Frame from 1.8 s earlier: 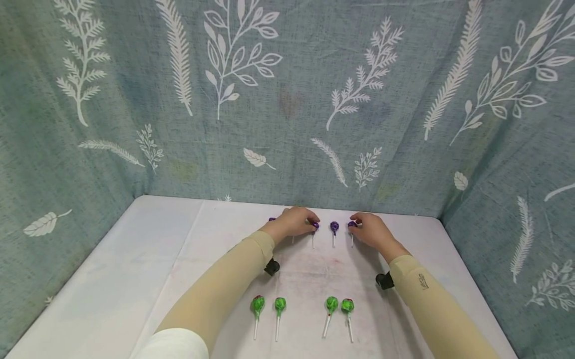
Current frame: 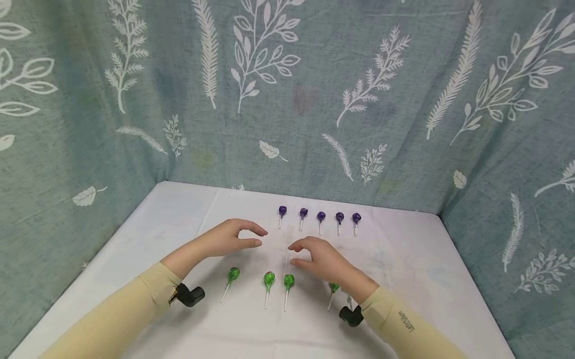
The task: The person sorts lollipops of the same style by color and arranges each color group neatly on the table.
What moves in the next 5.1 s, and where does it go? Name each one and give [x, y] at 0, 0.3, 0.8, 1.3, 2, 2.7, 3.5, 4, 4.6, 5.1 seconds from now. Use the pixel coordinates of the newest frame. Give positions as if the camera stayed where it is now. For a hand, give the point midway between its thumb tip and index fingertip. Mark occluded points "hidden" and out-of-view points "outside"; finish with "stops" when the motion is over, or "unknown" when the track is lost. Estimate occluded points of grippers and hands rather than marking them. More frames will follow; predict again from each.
green lollipop: [233, 276] [233, 276] [233, 276] [232, 276] [235, 274] [250, 245] [267, 236] [272, 233] stops
left hand: [254, 239] [237, 249] [226, 259] [226, 270] [228, 270] [243, 242] [260, 231] [265, 229] stops
right hand: [280, 255] [268, 265] [257, 273] stops

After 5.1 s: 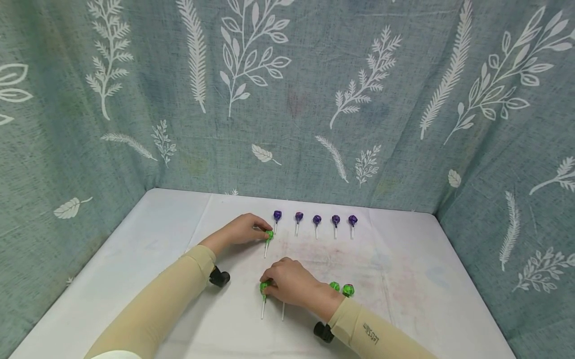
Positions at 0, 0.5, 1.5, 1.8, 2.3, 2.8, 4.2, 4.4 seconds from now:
green lollipop: [264, 290] [264, 291] [279, 258] [287, 249] [293, 242] stops
right hand: [252, 287] [252, 286] [267, 252] [274, 243] [281, 237] [283, 236] [286, 235] [288, 238]

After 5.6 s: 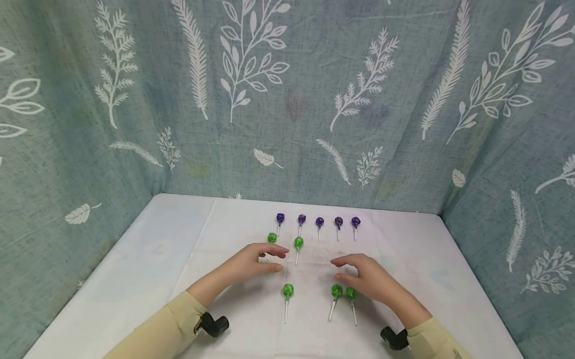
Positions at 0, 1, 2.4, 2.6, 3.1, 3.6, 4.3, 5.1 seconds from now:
green lollipop: [287, 293] [288, 293] [315, 259] [315, 255] [320, 249] stops
green lollipop: [336, 294] [335, 293] [335, 294] [335, 294] [334, 293] [333, 293] [334, 287] [347, 258]
left hand: [275, 259] [283, 283] [307, 255] [307, 249] stops
right hand: [322, 269] [323, 286] [322, 289] [322, 289] [321, 289] [321, 289] [322, 281] [335, 253]

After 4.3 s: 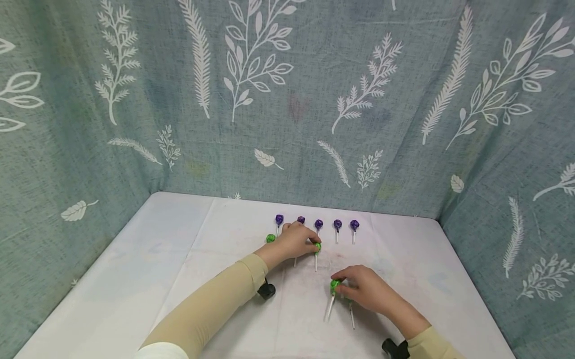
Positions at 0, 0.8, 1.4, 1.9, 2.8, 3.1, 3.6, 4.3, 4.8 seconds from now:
green lollipop: [334, 289] [347, 260] [344, 253] stops
right hand: [322, 283] [334, 256] [331, 248] [327, 247] [326, 247] [327, 246] [331, 252] [340, 273] [336, 287]

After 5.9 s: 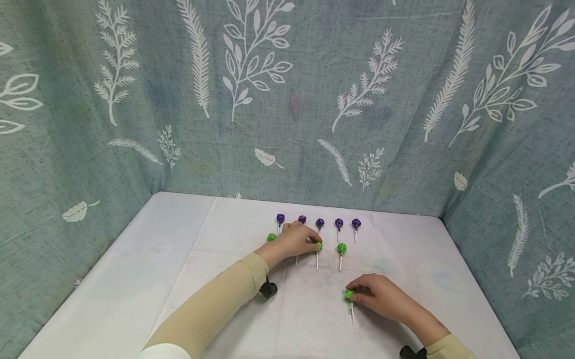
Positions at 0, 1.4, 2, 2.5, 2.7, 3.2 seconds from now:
green lollipop: [349, 298] [366, 268] [367, 260] [364, 258] [363, 254] [363, 252]
right hand: [335, 292] [354, 261] [354, 254] [351, 251] stops

